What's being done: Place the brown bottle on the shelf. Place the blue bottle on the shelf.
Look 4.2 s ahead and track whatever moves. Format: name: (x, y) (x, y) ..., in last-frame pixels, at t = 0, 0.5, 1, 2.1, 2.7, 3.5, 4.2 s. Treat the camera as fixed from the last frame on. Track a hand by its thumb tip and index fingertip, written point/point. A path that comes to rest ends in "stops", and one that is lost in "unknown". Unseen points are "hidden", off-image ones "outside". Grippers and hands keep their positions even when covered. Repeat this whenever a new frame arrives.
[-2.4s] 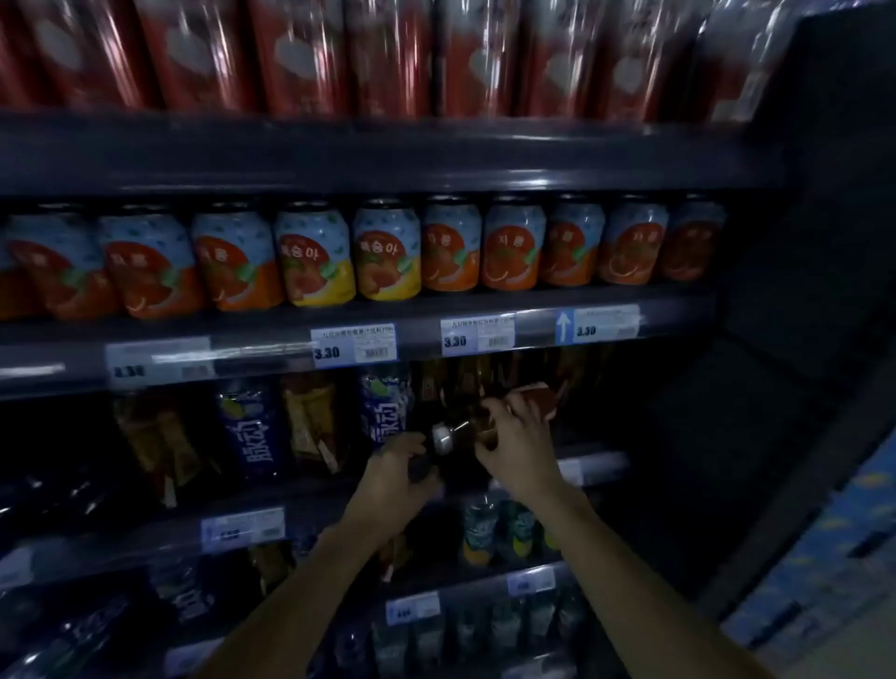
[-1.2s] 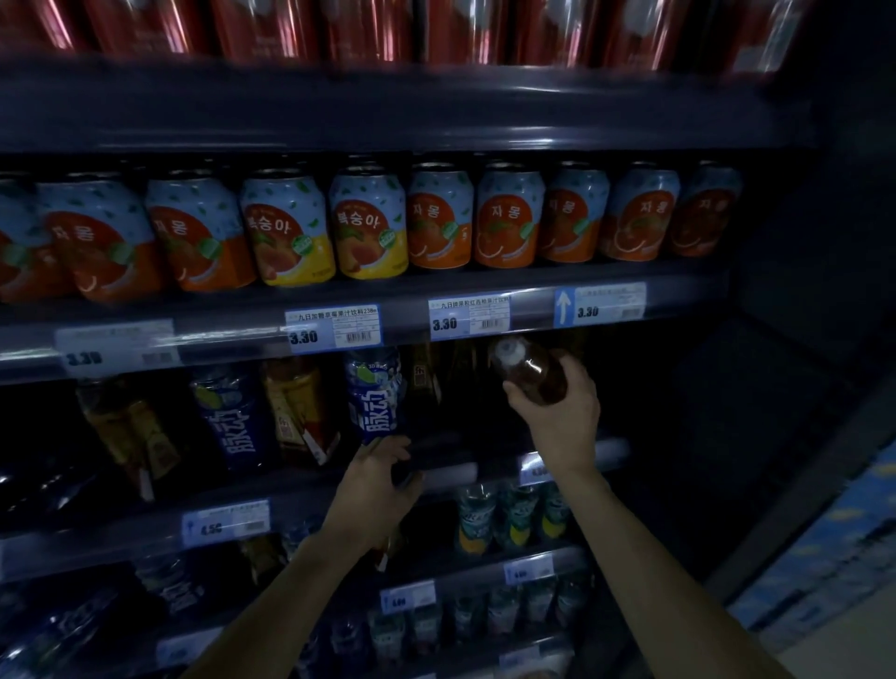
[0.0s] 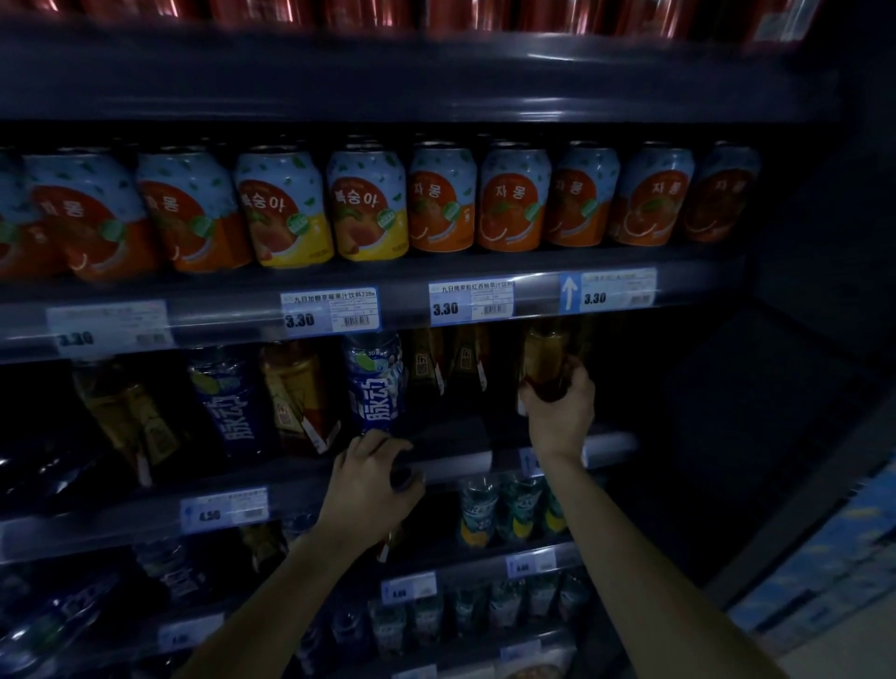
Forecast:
brown drink bottle: (545, 358) (539, 355) (535, 349) (530, 352) (529, 350) (518, 347) (518, 347)
left hand: (421, 473)/(410, 442) (424, 477)/(409, 443) (420, 481)/(408, 445) (416, 481)/(407, 446) (415, 480)/(406, 445) (237, 501)/(222, 456) outside
right hand: (523, 384)/(562, 359) (518, 383)/(556, 357) (514, 378)/(546, 356) (506, 370)/(544, 353) (507, 369)/(544, 355) (345, 422)/(376, 388) (26, 547)/(72, 496)

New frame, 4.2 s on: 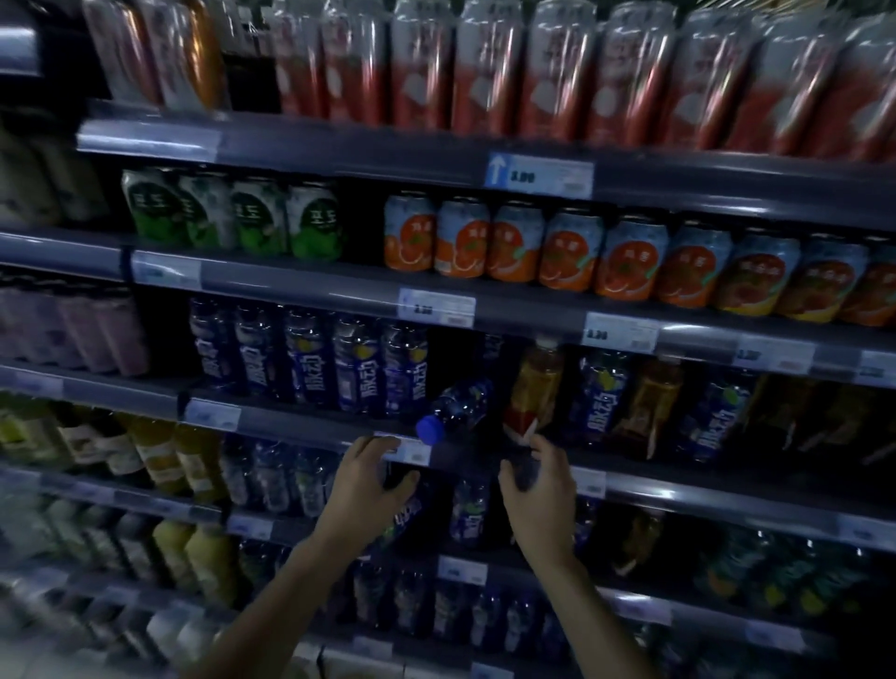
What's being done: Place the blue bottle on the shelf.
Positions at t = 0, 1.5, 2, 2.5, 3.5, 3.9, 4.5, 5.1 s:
blue drink bottle: (458, 409) (453, 401) (454, 381) (454, 383) (456, 377) (459, 377) (456, 377) (464, 379)
left hand: (414, 468)/(406, 440) (440, 418)/(420, 401) (445, 368)/(423, 345) (450, 370)/(433, 358) (475, 354)/(439, 335) (480, 377)/(434, 354) (478, 402)/(427, 376) (480, 407)/(439, 386)
right hand: (503, 460)/(525, 435) (533, 481)/(548, 450) (533, 486)/(552, 449) (536, 484)/(552, 448) (543, 489)/(554, 450) (544, 488)/(553, 450) (543, 485)/(556, 448) (551, 474)/(563, 453)

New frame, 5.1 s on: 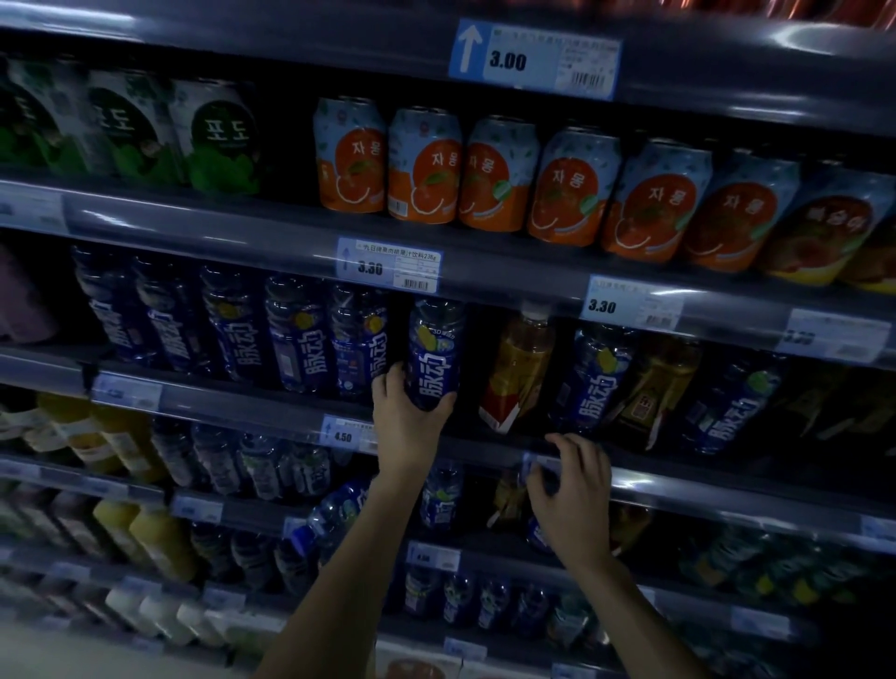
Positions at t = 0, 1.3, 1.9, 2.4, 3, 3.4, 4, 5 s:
blue drink bottle: (435, 353) (446, 349) (458, 363) stops
blue drink bottle: (332, 517) (332, 517) (332, 517) (332, 517) (332, 517) (343, 513) (327, 508) (368, 476)
left hand: (451, 389)/(403, 362) (463, 386)/(412, 362) (444, 441)/(429, 423) (375, 522)/(357, 504) (325, 546)/(298, 535) (330, 545)/(313, 531) (327, 499)/(302, 485) (380, 457)/(358, 440)
right hand: (533, 468)/(548, 443) (538, 477)/(549, 444) (530, 507)/(549, 474) (440, 562)/(454, 534) (396, 552)/(410, 527) (392, 552)/(405, 529) stops

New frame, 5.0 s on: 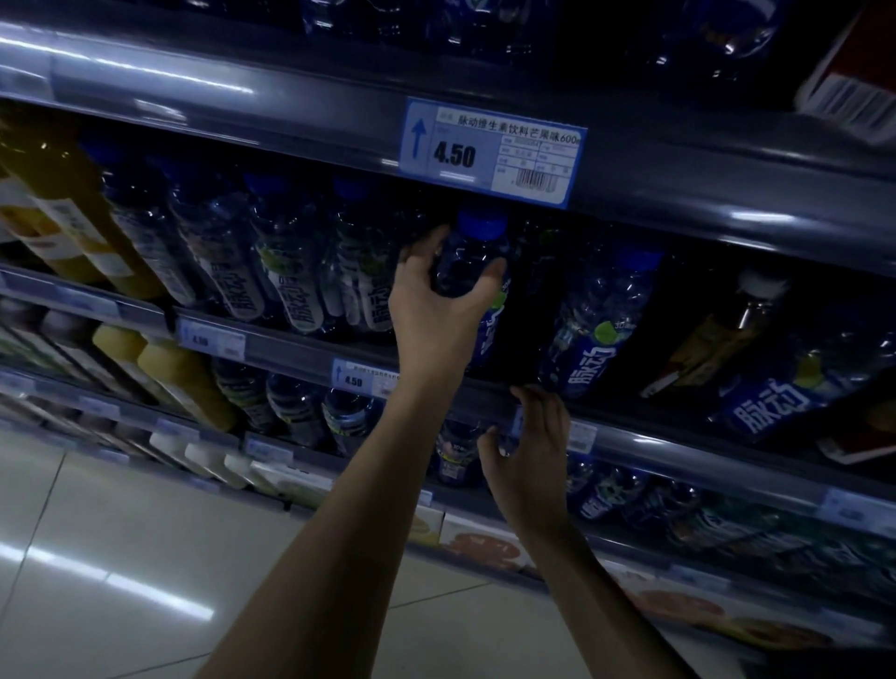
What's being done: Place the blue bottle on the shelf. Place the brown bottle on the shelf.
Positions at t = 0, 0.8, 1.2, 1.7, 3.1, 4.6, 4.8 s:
blue drink bottle: (473, 287) (474, 285) (479, 286) (485, 289) (592, 330) stops
brown drink bottle: (717, 336) (717, 336) (717, 336) (717, 336) (717, 336) (688, 346) (696, 349)
brown drink bottle: (862, 431) (862, 431) (862, 431) (862, 431) (862, 431) (858, 413) (855, 421)
left hand: (495, 257)/(451, 228) (483, 332)/(456, 295) (475, 339)/(459, 318) (477, 340)/(458, 309) (708, 390)/(653, 339) (704, 381)/(637, 341) (703, 392)/(658, 355)
right hand: (493, 426)/(512, 387) (485, 430)/(511, 392) (490, 429)/(511, 392) (492, 430)/(512, 391) (837, 453)/outside (838, 420)/outside (836, 427)/outside

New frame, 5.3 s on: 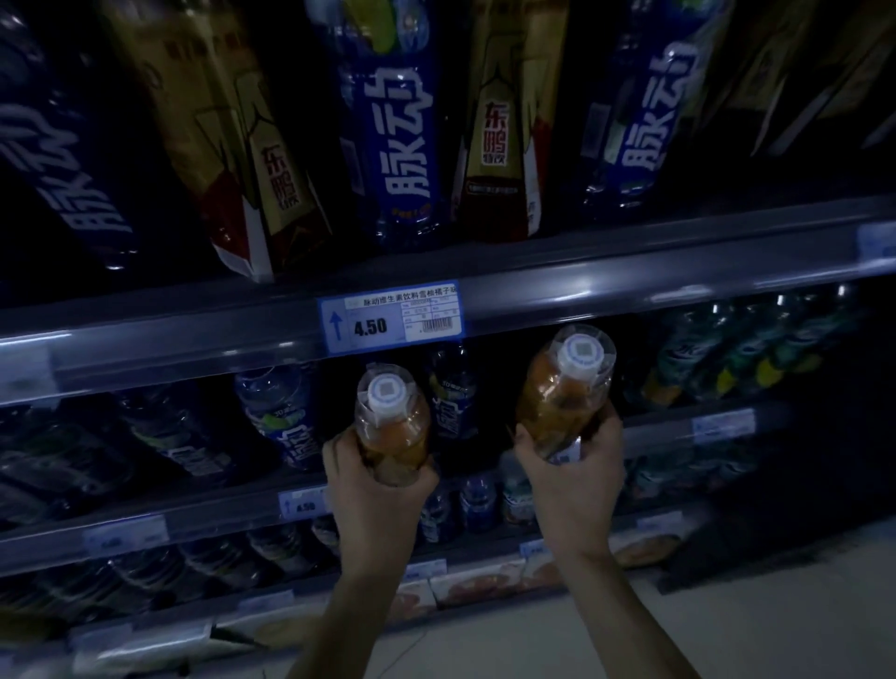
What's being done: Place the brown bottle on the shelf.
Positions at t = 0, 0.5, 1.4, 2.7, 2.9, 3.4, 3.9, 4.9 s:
brown drink bottle: (392, 427) (492, 387) outside (863, 63) (877, 64) (894, 63) (881, 71) outside
brown drink bottle: (564, 395) (676, 369) outside outside outside outside outside outside
left hand: (431, 461)/(379, 430) (539, 455)/(464, 397) outside/(856, 71) outside/(796, 90) outside/(813, 75) outside/(799, 65) outside/(800, 93) outside/(859, 91)
right hand: (517, 433)/(572, 396) (608, 425)/(702, 377) outside outside outside outside outside outside

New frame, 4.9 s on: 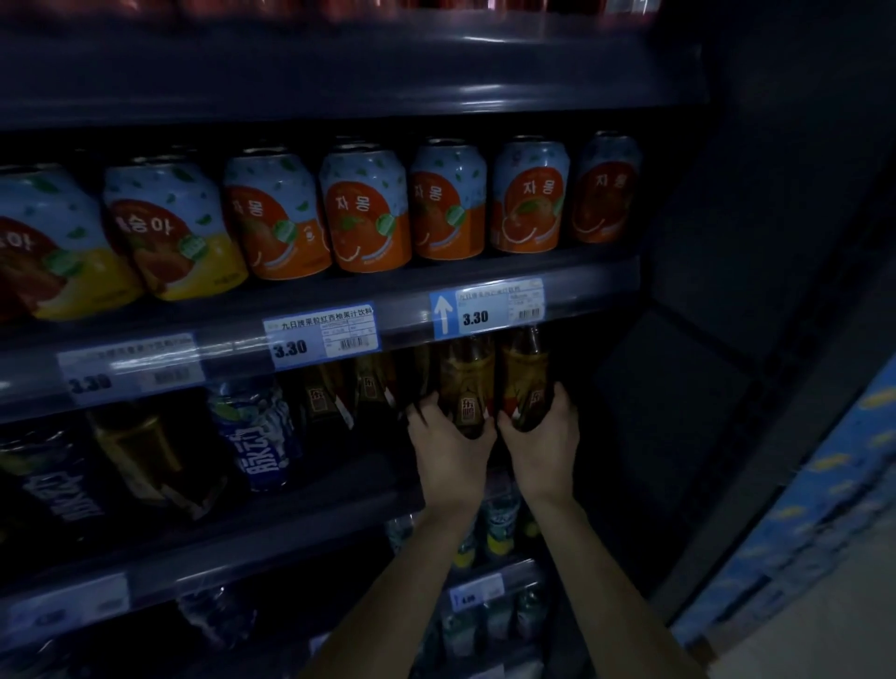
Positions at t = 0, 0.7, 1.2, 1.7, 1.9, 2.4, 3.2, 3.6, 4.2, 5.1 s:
brown drink bottle: outside outside outside outside outside outside outside outside (41, 539) (310, 437)
brown drink bottle: (154, 459) (154, 459) (154, 459) (154, 459) (154, 459) (151, 445) (157, 443) (152, 454) (237, 483) (434, 415)
left hand: (494, 412)/(437, 391) (393, 437)/(364, 415) (110, 530)/(79, 512) outside outside outside outside outside (113, 593)/(24, 558) (353, 477)/(294, 441)
right hand: (494, 409)/(538, 380) (436, 428)/(486, 399) (156, 498)/(216, 444) outside/(12, 492) outside/(51, 484) (113, 484)/(180, 445) (113, 491)/(175, 459) (104, 501)/(175, 457) (190, 536)/(253, 493) (394, 455)/(448, 413)

